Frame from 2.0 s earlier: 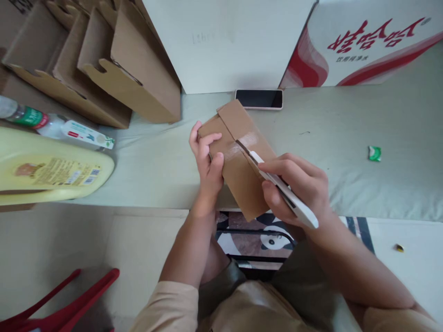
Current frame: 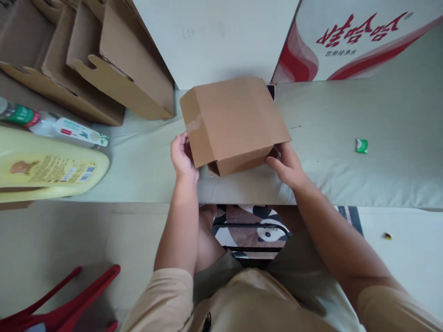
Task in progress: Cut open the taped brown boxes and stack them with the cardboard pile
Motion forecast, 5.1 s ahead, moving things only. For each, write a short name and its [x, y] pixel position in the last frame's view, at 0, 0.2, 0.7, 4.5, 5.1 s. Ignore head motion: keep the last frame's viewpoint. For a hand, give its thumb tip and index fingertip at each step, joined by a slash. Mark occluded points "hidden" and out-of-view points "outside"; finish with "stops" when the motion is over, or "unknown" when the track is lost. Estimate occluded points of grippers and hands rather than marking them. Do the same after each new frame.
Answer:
brown cardboard box: [232, 125] [238, 124] [239, 119] hidden [440, 28]
left hand: [178, 133]/[194, 137] [191, 134]/[199, 132] [197, 144]/[206, 132] [192, 130]/[201, 132] [177, 135]/[186, 134]

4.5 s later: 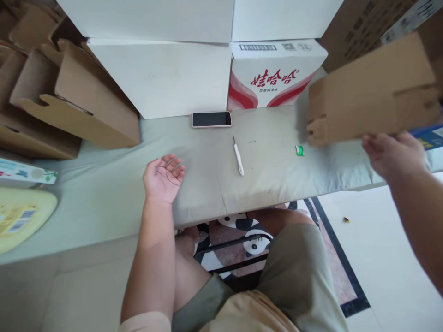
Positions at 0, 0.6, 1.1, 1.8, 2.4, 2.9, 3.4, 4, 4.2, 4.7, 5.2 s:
brown cardboard box: [83, 100] [83, 100] [83, 100] [122, 123] [211, 169] [210, 169] [215, 171] [211, 177] [208, 176] [206, 136] [199, 142]
left hand: [160, 156]/[169, 156] [144, 162]/[154, 160] [103, 172]/[113, 170] [88, 183]/[96, 183] [119, 186]/[157, 160] [116, 180]/[163, 160] [155, 166]/[170, 163] [166, 163]/[171, 160] [156, 163]/[163, 159] [160, 155]/[163, 154] [165, 158]/[183, 156]

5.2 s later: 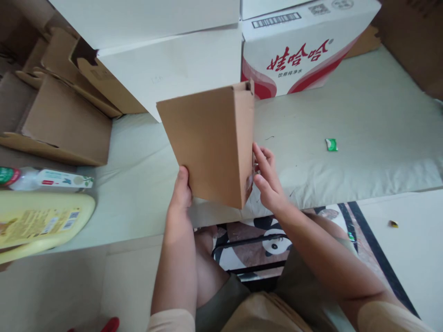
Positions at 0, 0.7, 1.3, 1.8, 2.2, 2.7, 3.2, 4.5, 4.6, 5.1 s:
brown cardboard box: [210, 143] [228, 153] [217, 160] [216, 159] [216, 159] [218, 159] stops
white utility knife: hidden hidden [252, 151] [260, 151] [288, 168] [264, 227] [264, 229] [277, 229] [275, 229] [320, 252]
left hand: [175, 165]/[195, 159] [205, 163]/[201, 151] [199, 174]/[206, 157] [199, 174]/[205, 157] [199, 175]/[206, 156] [201, 174]/[208, 155] [199, 173]/[208, 156] [201, 173]/[210, 158] [201, 173]/[210, 158] [197, 171]/[206, 156]
right hand: [254, 177]/[250, 144] [250, 177]/[239, 166] [254, 163]/[249, 153] [262, 161]/[255, 154] [269, 170]/[268, 166] [251, 213]/[238, 214] [250, 218]/[238, 218] [263, 218]/[249, 219] [261, 219]/[248, 219] [296, 225]/[275, 230]

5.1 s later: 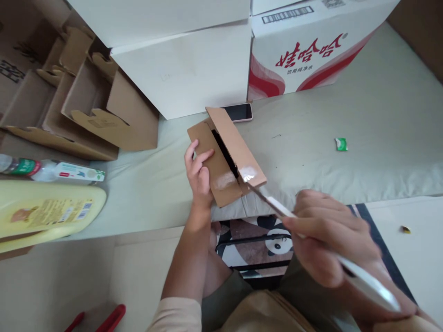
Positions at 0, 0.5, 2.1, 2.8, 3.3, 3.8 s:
brown cardboard box: [226, 155] [206, 154] [227, 174] [265, 147] outside hidden
white utility knife: [325, 249] [270, 153] hidden hidden [270, 146] [270, 146]
left hand: [203, 166]/[212, 153] [166, 163]/[180, 159] unknown
right hand: [302, 222]/[280, 226] [272, 168]/[267, 150] [289, 162]/[286, 175] [331, 166]/[331, 182] [440, 95]/outside [216, 140]/[216, 133]

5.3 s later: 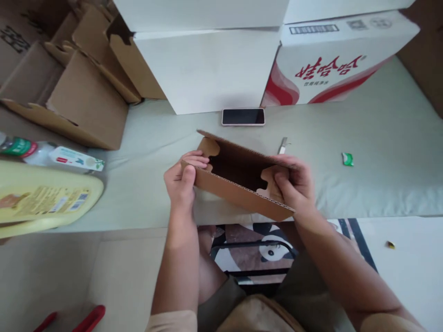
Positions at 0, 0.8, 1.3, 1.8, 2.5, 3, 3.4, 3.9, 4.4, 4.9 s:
brown cardboard box: [244, 177] [224, 155] [224, 137] [256, 152] [241, 165] [241, 164] [241, 164] stops
white utility knife: [282, 148] [282, 148] [282, 148] [282, 148] [281, 155] [310, 160] [327, 197] [296, 193] [290, 193] [323, 205]
left hand: [186, 164]/[204, 167] [172, 148]/[176, 147] [191, 147]/[209, 149] unknown
right hand: [278, 174]/[274, 162] [278, 176]/[265, 159] [270, 191]/[276, 153] [289, 183]/[275, 162] [273, 169]/[272, 161] [310, 164]/[300, 152] [300, 198]/[300, 197] [276, 189]/[279, 185] [277, 190]/[276, 188] [299, 199]/[295, 200]

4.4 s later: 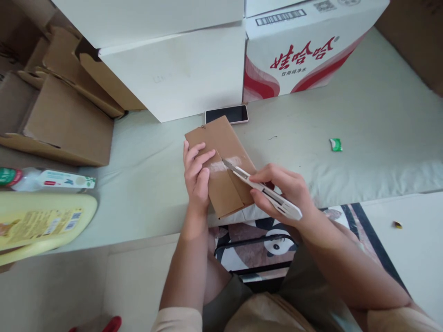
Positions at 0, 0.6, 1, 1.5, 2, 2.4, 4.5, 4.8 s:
brown cardboard box: [224, 166] [223, 166] [218, 160] [225, 155] [220, 150] [230, 151] [244, 151] [258, 157]
white utility knife: [267, 191] [294, 201] [270, 155] hidden hidden hidden hidden hidden
left hand: [205, 166]/[214, 153] [202, 167]/[211, 152] [169, 165]/[181, 158] [191, 166]/[188, 165] [162, 163]/[175, 159] [181, 162]/[183, 169] [186, 161]/[187, 155] [199, 168]/[199, 157]
right hand: [254, 189]/[251, 188] [271, 197]/[268, 198] [270, 165]/[262, 156] [264, 176]/[254, 165] [258, 174]/[259, 162] [275, 155]/[273, 166] [296, 140]/[275, 151] [314, 135]/[280, 147]

